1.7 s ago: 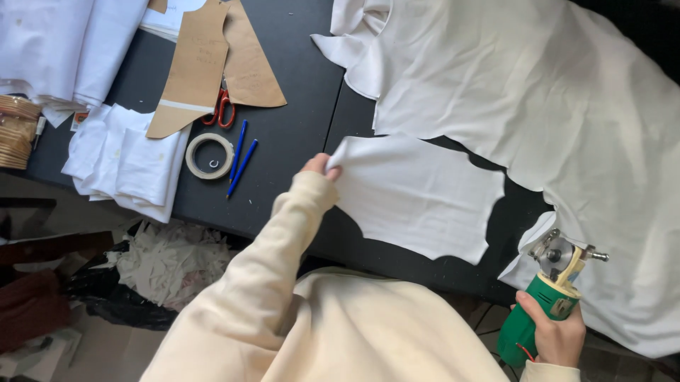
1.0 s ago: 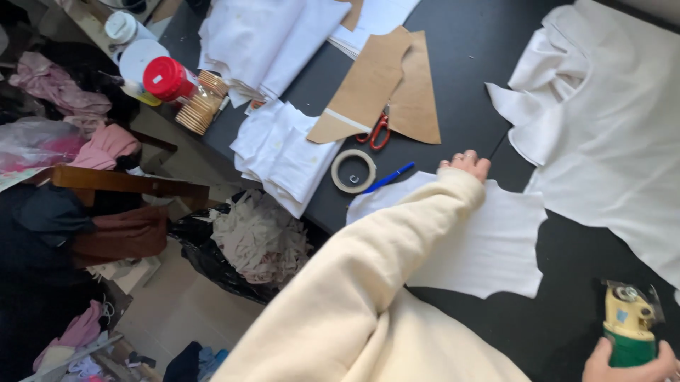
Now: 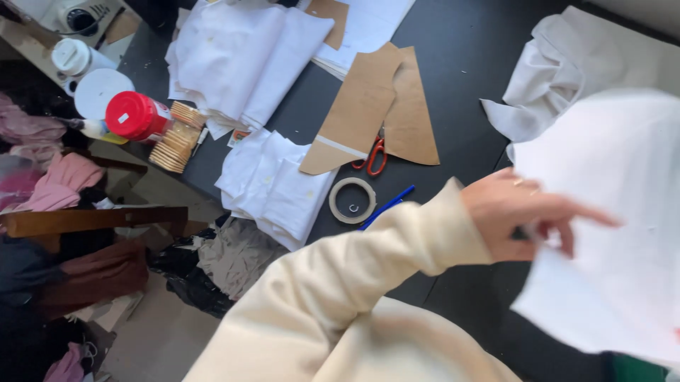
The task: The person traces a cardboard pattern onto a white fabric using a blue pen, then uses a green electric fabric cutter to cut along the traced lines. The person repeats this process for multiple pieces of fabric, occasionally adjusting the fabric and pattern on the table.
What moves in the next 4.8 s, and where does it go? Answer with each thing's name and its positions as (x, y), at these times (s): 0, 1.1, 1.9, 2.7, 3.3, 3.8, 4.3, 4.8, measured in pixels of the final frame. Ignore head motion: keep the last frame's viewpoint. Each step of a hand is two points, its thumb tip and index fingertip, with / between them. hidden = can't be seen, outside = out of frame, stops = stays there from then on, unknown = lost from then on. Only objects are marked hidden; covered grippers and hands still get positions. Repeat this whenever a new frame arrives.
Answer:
cut white fabric piece: (606, 223) (485, 245) stops
blue pen: hidden (387, 208) (545, 272) (598, 336) (589, 328) (595, 326) (532, 352) (524, 344)
roll of masking tape: (352, 201) (355, 196) (361, 198) (503, 337) (502, 339) (504, 334) (468, 293) (447, 286)
left hand: (543, 253)/(590, 233) (359, 224)/(359, 214) (381, 217)/(371, 217) (497, 337)/(483, 356) (497, 338)/(483, 356) (498, 334)/(484, 352) (488, 315)/(478, 310) (485, 302)/(483, 296)

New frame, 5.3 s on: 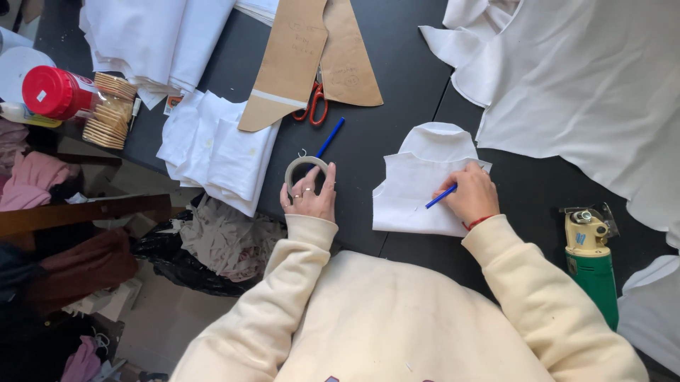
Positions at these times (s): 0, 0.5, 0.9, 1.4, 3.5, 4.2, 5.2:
green electric fabric cutter: (590, 267) (590, 267) (590, 267) (592, 241) (508, 274) (487, 278) (433, 264)
cut white fabric piece: (428, 180) (403, 174) (314, 58) (295, 23) stops
large white fabric sheet: (579, 93) (579, 93) (579, 93) (579, 93) (586, 129) (571, 113) (583, 110)
blue pen: (445, 194) (461, 226) (458, 236) (443, 242) stops
cardboard pattern with white tape stripe: (287, 64) (287, 64) (287, 64) (287, 64) (287, 64) (287, 64) (279, 89)
left hand: (327, 193)/(332, 168) (375, 205)/(367, 195) (289, 77)/(289, 64) (400, 109)/(396, 93) (412, 156)/(403, 160) (382, 208)/(372, 213) (302, 124)/(302, 108)
right hand: (434, 196)/(445, 189) (463, 231)/(476, 227) (461, 254)/(473, 248) (531, 269)/(567, 259) (629, 347)/(646, 341) (477, 301)/(504, 267) (450, 271)/(455, 251)

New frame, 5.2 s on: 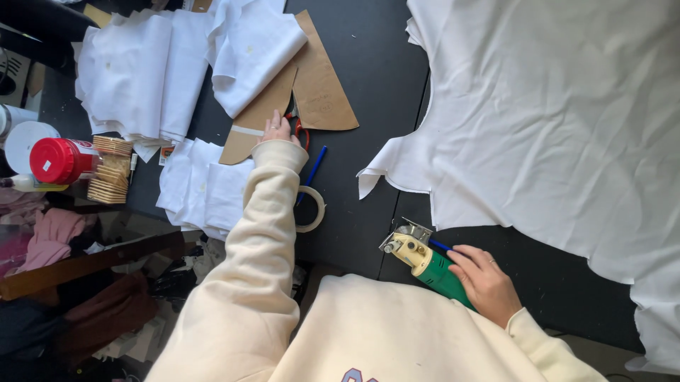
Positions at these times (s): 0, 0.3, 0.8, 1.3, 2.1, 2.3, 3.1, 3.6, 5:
green electric fabric cutter: (430, 265) (449, 274) stops
blue pen: (442, 247) (455, 255) (559, 270) (653, 254) (597, 175) (597, 175) (590, 177) (589, 178) (616, 187)
cardboard pattern with white tape stripe: (258, 115) (269, 98) (281, 121) (549, 91) (520, 152) (519, 151) (516, 149) (516, 148) (509, 140)
left hand: (289, 142)/(287, 126) (255, 121)/(255, 115) (250, 142)/(242, 143) (461, 178)/(477, 172) (457, 228)/(471, 224) (444, 227)/(455, 216) (472, 182)/(479, 141) (463, 179)/(479, 143) (455, 174)/(476, 151)
right hand: (447, 272)/(450, 250) (468, 264)/(471, 254) (542, 252)/(550, 263) (654, 219)/(632, 229) (554, 172)/(580, 174) (555, 176)/(579, 175) (550, 178)/(577, 177) (548, 174)/(575, 175) (675, 191)/(622, 191)

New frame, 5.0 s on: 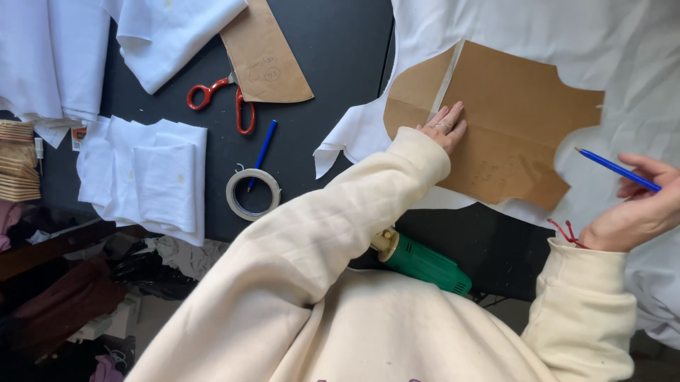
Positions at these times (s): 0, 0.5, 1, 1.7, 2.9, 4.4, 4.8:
blue pen: (618, 170) (467, 177) (538, 203) (549, 193) (570, 235) (612, 180) (635, 153)
left hand: (436, 150)/(463, 120) (439, 145)/(469, 123) (445, 155)/(470, 124) (522, 189)/(552, 154) (544, 205)/(565, 162) (524, 198)/(584, 129) (524, 196)/(587, 126)
right hand: outside/(624, 173) (452, 180)/(448, 174) (522, 204)/(520, 198) (531, 196)/(529, 191) (567, 228)/(578, 220) (604, 174)/(605, 172) (616, 147)/(620, 146)

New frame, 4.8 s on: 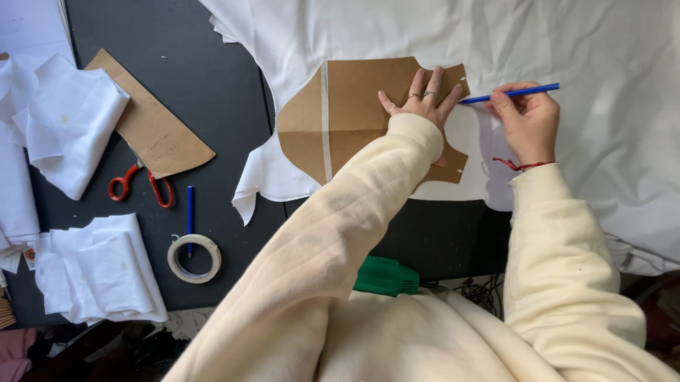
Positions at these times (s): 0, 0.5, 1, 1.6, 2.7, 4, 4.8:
blue pen: (510, 93) (496, 88) (480, 87) (481, 76) (384, 62) (254, 108) (304, 29)
left hand: (437, 167)/(461, 85) (437, 167)/(460, 83) (442, 164)/(428, 80) (450, 154)/(426, 79) (361, 150)/(352, 109) (389, 165)/(379, 134) (382, 165)/(372, 131)
right hand: (492, 95)/(496, 92) (488, 87)/(490, 78) (479, 82)/(478, 72) (484, 71)/(479, 68) (396, 53)/(393, 52) (275, 101)/(276, 101) (317, 22)/(324, 23)

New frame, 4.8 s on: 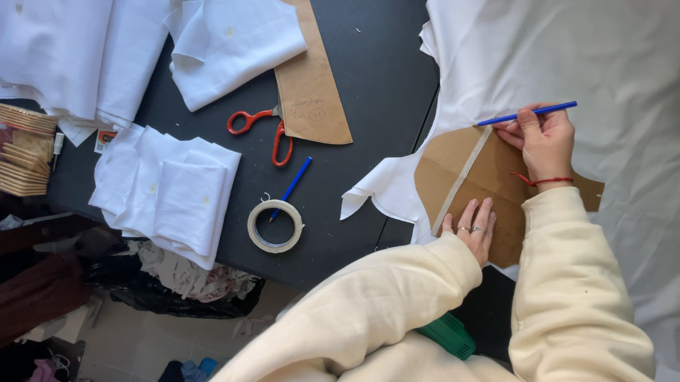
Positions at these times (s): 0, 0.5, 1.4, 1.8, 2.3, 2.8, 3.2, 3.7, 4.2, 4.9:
green electric fabric cutter: (448, 334) (448, 334) (385, 315) (441, 333) outside (550, 372) (566, 357) (601, 348) (620, 333) (603, 318)
blue pen: (526, 114) (638, 170) (630, 335) stops
cardboard pattern with white tape stripe: (499, 191) (499, 191) (393, 56) (426, 100) stops
left hand: (480, 246)/(490, 214) (438, 223)/(451, 196) (286, 100)/(299, 108) (351, 146)/(349, 135) (516, 314)/(540, 305) (515, 308)/(532, 308) (513, 304)/(528, 306) (515, 301)/(528, 302) stops
right hand: (523, 108)/(522, 111) (648, 157)/(639, 156) (397, 334)/(408, 292) (424, 350)/(449, 320) outside/(519, 374) (534, 350)/(535, 350) (553, 337)/(551, 335) (583, 343)/(585, 332) (607, 344)/(609, 321) (580, 320)/(585, 311)

